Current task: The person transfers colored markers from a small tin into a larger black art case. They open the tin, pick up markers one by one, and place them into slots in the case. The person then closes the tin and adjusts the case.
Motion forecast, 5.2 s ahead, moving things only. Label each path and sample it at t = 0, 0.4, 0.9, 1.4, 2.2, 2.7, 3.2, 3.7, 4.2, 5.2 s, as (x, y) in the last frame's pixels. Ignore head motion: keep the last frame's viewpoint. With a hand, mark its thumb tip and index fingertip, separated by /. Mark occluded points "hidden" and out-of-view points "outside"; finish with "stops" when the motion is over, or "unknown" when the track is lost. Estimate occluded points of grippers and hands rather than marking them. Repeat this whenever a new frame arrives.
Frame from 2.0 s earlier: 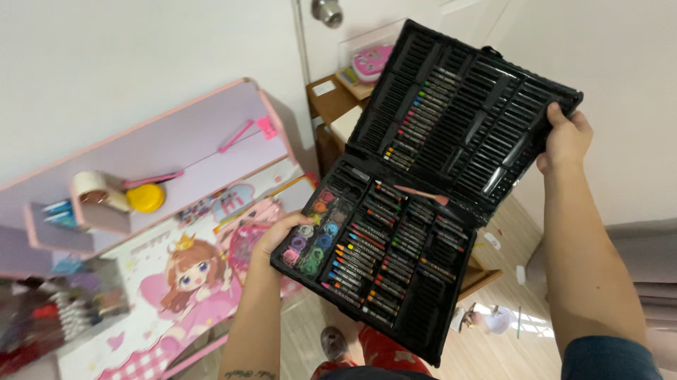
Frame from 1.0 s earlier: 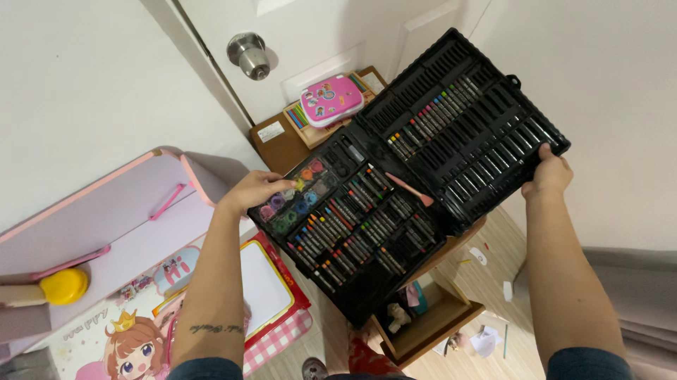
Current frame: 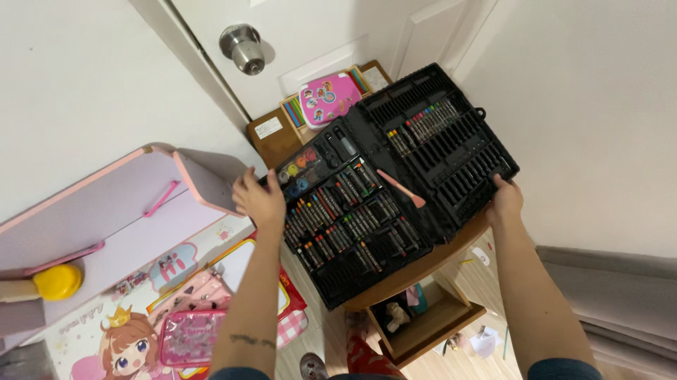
black art case: (391, 185) (383, 184) (383, 179) (381, 173) (403, 140) stops
left hand: (273, 174)/(251, 167) (286, 218)/(262, 220) (298, 228)/(277, 225) (299, 238)/(276, 233) (216, 276)/(200, 264) (153, 331)/(142, 319) (135, 349)/(130, 336) (137, 333)/(137, 323) (121, 340)/(121, 324) outside
right hand: (497, 175)/(495, 169) (478, 182)/(479, 177) (459, 190)/(476, 182) (446, 186)/(459, 177) (315, 217)/(321, 202) (244, 271)/(246, 259) (219, 292)/(219, 281) (220, 284)/(216, 276) (197, 295)/(193, 288) outside

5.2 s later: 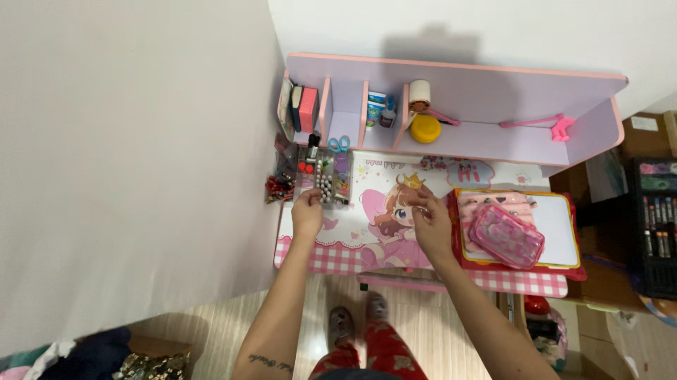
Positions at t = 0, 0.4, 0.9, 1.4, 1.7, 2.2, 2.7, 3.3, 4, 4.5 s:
clear stationery organizer: (323, 177) (323, 177) (319, 168) (314, 173) (310, 180) (312, 195) (307, 205) (298, 190) stops
left hand: (313, 197)/(317, 191) (313, 182)/(313, 180) (307, 179)/(308, 179) (302, 182)/(302, 186) (302, 188)/(301, 193) (300, 206)/(302, 209) (298, 210)/(298, 213) (300, 138)/(299, 142) (297, 141)/(296, 144) (294, 144)/(294, 147)
right hand: (414, 207)/(411, 200) (398, 190)/(396, 186) (383, 177)/(379, 173) (366, 182)/(362, 178) (357, 189)/(354, 185) (351, 200)/(348, 195) (350, 201)/(346, 195) (342, 146)/(339, 144) (334, 135)/(337, 134) (325, 142)/(327, 145)

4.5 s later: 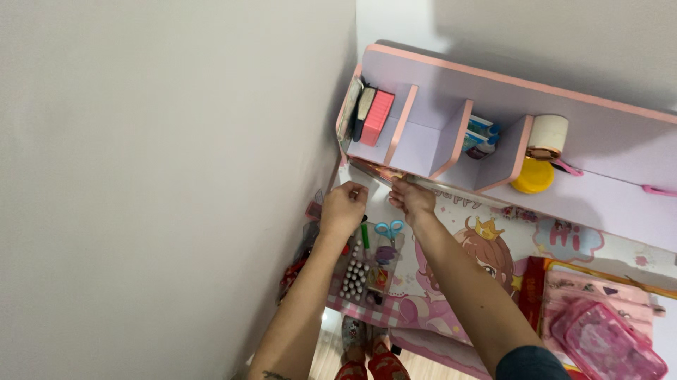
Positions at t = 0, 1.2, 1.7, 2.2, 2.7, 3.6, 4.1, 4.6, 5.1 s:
pink and orange hinged tin: (377, 172) (416, 203) (456, 234) (460, 241) (482, 278) outside outside outside outside
left hand: (365, 189)/(362, 191) (395, 198)/(389, 198) (447, 221)/(441, 219) (456, 240)/(449, 236) (454, 271)/(453, 267) (572, 352)/(621, 359) outside outside outside
right hand: (394, 179)/(395, 182) (432, 225)/(438, 235) (469, 263)/(475, 267) (448, 279)/(471, 222) (450, 297)/(497, 262) outside outside outside outside

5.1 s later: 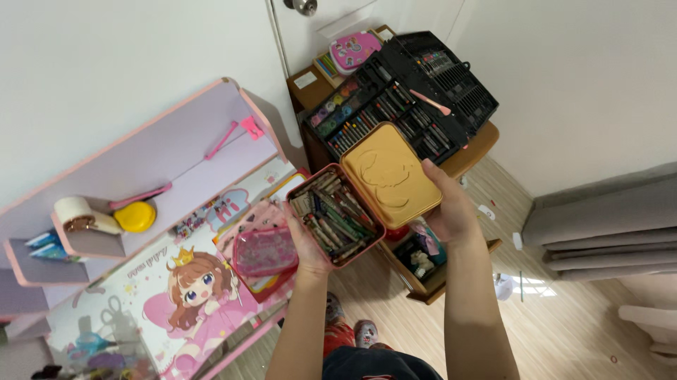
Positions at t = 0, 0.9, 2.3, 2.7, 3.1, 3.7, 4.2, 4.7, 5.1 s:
pink and orange hinged tin: (341, 211) (334, 174) (340, 144) stops
left hand: (283, 202)/(322, 183) (286, 169)/(312, 155) (317, 154)/(323, 141) (317, 155)/(320, 142) (319, 156)/(322, 144) (318, 160)/(320, 157) (318, 161)/(317, 157) (322, 157)/(314, 154) (322, 154)/(314, 151)
right hand: (430, 166)/(409, 161) (366, 171)/(363, 167) (436, 106)/(438, 97) (441, 101)/(444, 89) (401, 150)/(413, 147) (395, 160)/(409, 154) (398, 160)/(412, 155) (404, 158)/(412, 156) (408, 154)/(415, 155)

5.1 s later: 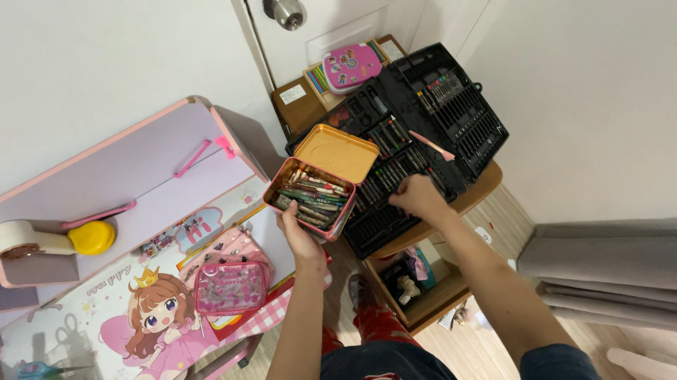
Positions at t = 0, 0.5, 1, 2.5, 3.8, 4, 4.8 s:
pink and orange hinged tin: (312, 195) (337, 191) (334, 194) (326, 192) (345, 187) (347, 186) (357, 181)
dark crayon: (401, 209) (389, 179) hidden hidden hidden hidden hidden
left hand: (291, 204)/(285, 195) (318, 200)/(298, 184) (309, 199)/(315, 189) (302, 199)/(311, 187) (319, 191)/(330, 181) (320, 190)/(330, 180) (335, 183)/(318, 180)
right hand: (393, 200)/(402, 200) (377, 163)/(386, 166) (438, 133)/(441, 128) (415, 190)/(422, 187) (432, 205)/(441, 204) (436, 197)/(440, 199) (441, 152)/(438, 149)

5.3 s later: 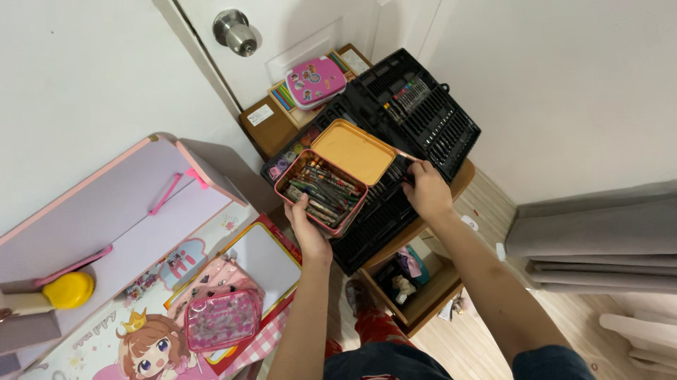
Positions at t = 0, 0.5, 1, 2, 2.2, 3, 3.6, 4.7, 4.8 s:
pink and orange hinged tin: (324, 190) (313, 185) (316, 177) (281, 177) (281, 177) (285, 183) (284, 179) (284, 180) (273, 180)
dark crayon: (407, 179) (389, 172) (364, 161) hidden hidden hidden hidden hidden hidden
dark crayon: hidden hidden hidden hidden hidden (365, 177) (370, 147) hidden hidden
left hand: (302, 197)/(294, 188) (290, 194)/(284, 184) (291, 184)/(275, 169) (249, 185)/(248, 168) (250, 186)/(248, 170) (252, 191)/(253, 177) (255, 185)/(249, 173) (253, 186)/(252, 173) (243, 190)/(243, 176)
right hand: (404, 186)/(410, 172) (411, 177)/(412, 177) (356, 139)/(354, 127) (359, 185)/(377, 169) (353, 192)/(376, 173) (362, 184)/(374, 178) (370, 143)/(371, 139) (343, 125)/(344, 125) (356, 130)/(360, 131)

